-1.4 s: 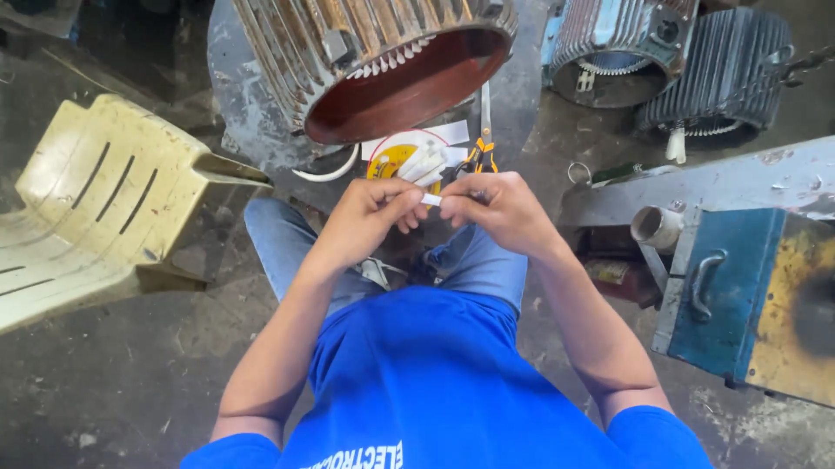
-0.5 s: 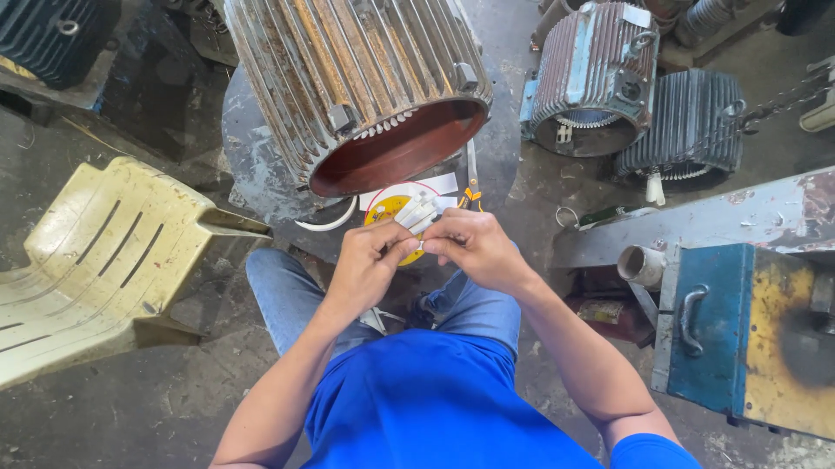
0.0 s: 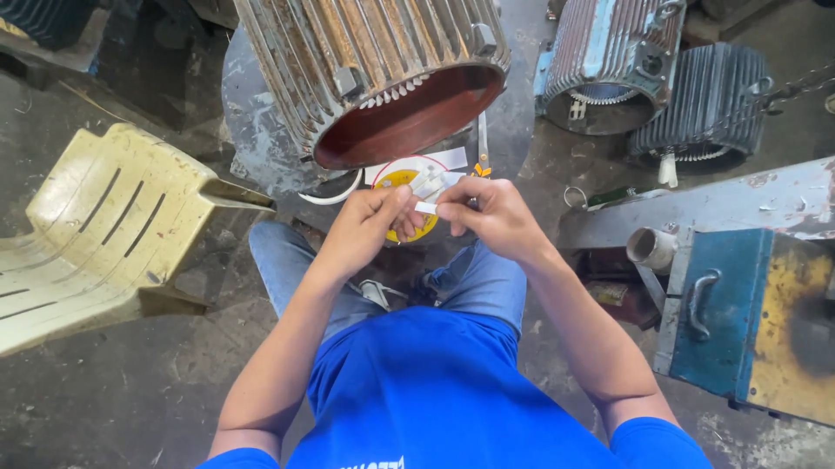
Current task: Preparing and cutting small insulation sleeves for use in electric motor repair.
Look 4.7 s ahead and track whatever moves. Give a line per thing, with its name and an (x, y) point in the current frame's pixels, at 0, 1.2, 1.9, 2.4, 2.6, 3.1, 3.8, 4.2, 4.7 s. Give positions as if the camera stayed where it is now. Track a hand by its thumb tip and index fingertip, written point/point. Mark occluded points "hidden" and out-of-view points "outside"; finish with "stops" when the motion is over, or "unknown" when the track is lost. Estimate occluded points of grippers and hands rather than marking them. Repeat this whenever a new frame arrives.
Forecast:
folded white insulation paper strip: (427, 207) (424, 238) (431, 239) (433, 241) (431, 240) (429, 228) (431, 232) stops
left hand: (408, 187)/(421, 220) (423, 244)/(429, 249) (428, 243)/(437, 247) (426, 245)/(436, 246) (425, 245)/(435, 251) (416, 234)/(426, 239) (428, 238)/(436, 241) (425, 237)/(431, 246) (421, 242)/(430, 243)
right hand: (439, 211)/(437, 209) (426, 242)/(424, 242) (436, 243)/(431, 244) (439, 244)/(437, 245) (436, 241)/(435, 243) (440, 224)/(435, 222) (438, 231)/(432, 226) (433, 229)/(431, 232) (431, 239)/(430, 233)

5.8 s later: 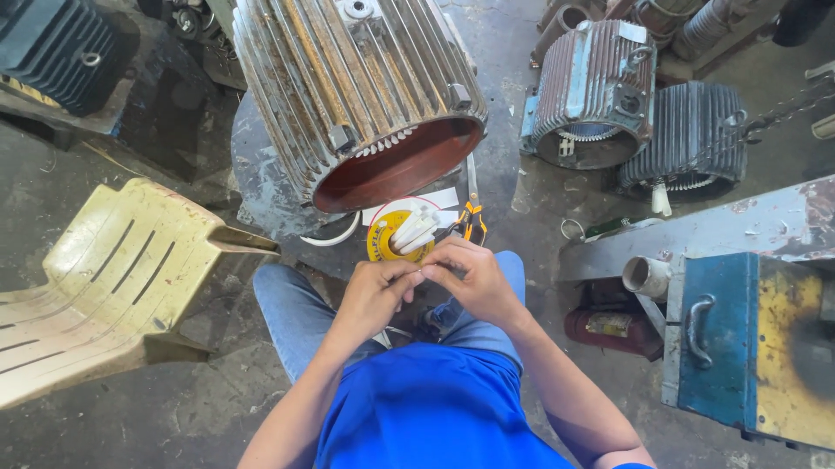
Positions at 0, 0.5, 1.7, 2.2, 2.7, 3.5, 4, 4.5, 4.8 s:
left hand: (418, 275)/(428, 277) (419, 275)/(428, 277) (419, 279)/(427, 287) (405, 271)/(424, 285) (402, 268)/(400, 257) (412, 268)/(416, 259) (416, 271)/(424, 270) (414, 272)/(421, 262) (414, 268)/(418, 266)

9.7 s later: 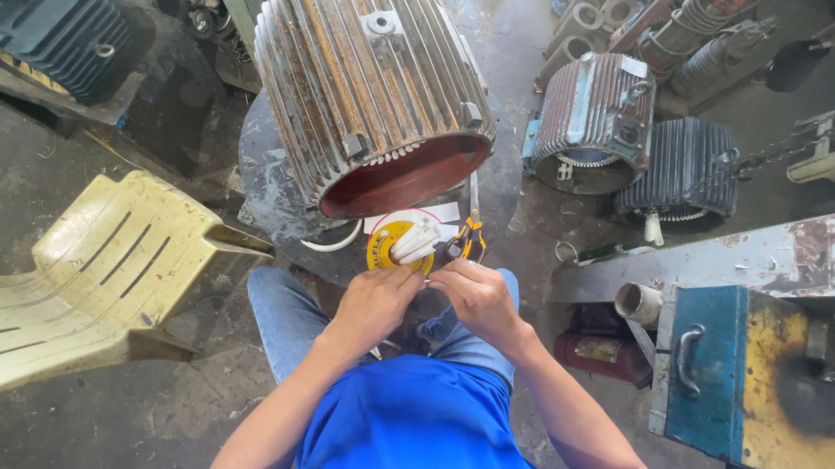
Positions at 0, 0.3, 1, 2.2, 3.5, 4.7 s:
left hand: (417, 286)/(418, 286) (412, 283)/(413, 285) (423, 292)/(423, 295) (415, 277)/(415, 268) (409, 286)/(413, 279) (410, 283)/(412, 271)
right hand: (434, 281)/(429, 280) (431, 281)/(429, 272) (432, 287)/(431, 285) (449, 275)/(445, 265) (423, 284)/(419, 278) (416, 285)/(415, 274)

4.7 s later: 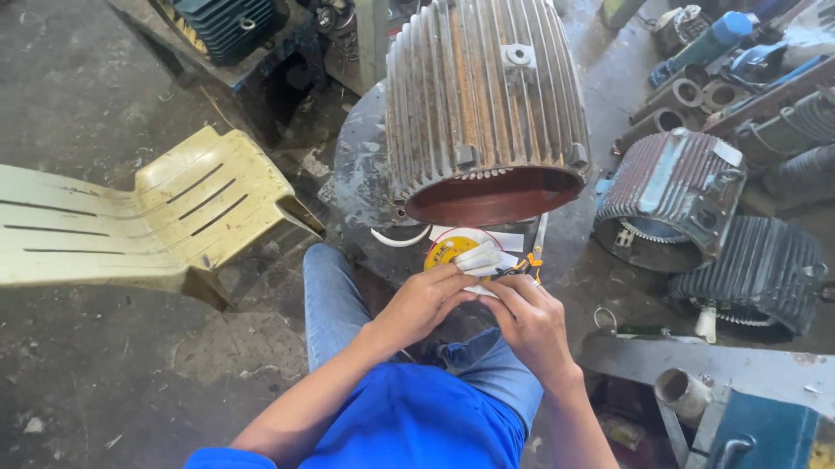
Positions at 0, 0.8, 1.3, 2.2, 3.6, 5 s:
left hand: (478, 291)/(483, 281) (477, 292)/(479, 282) (470, 294)/(472, 296) (476, 299)/(482, 285) (469, 299)/(471, 295) (467, 291)/(465, 287)

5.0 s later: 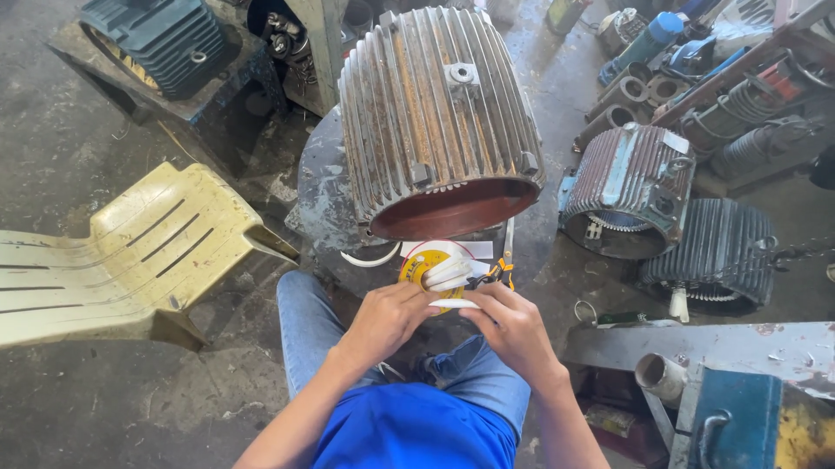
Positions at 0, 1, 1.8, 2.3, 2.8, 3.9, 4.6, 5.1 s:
folded white insulation paper strip: (453, 304) (453, 313) (466, 277) (453, 270) hidden hidden hidden hidden
left hand: (440, 306)/(437, 301) (446, 313)/(439, 314) (422, 295)/(418, 259) (387, 273)/(385, 260) (390, 266)/(384, 262) (396, 273)/(386, 272) (448, 322)/(441, 316) (439, 310)/(442, 316)
right hand: (462, 309)/(460, 298) (456, 318)/(452, 306) (502, 282)/(498, 275) (464, 269)/(459, 260) (440, 298)/(468, 257) (468, 301)/(500, 261) (467, 313)/(462, 315) (453, 326)/(457, 311)

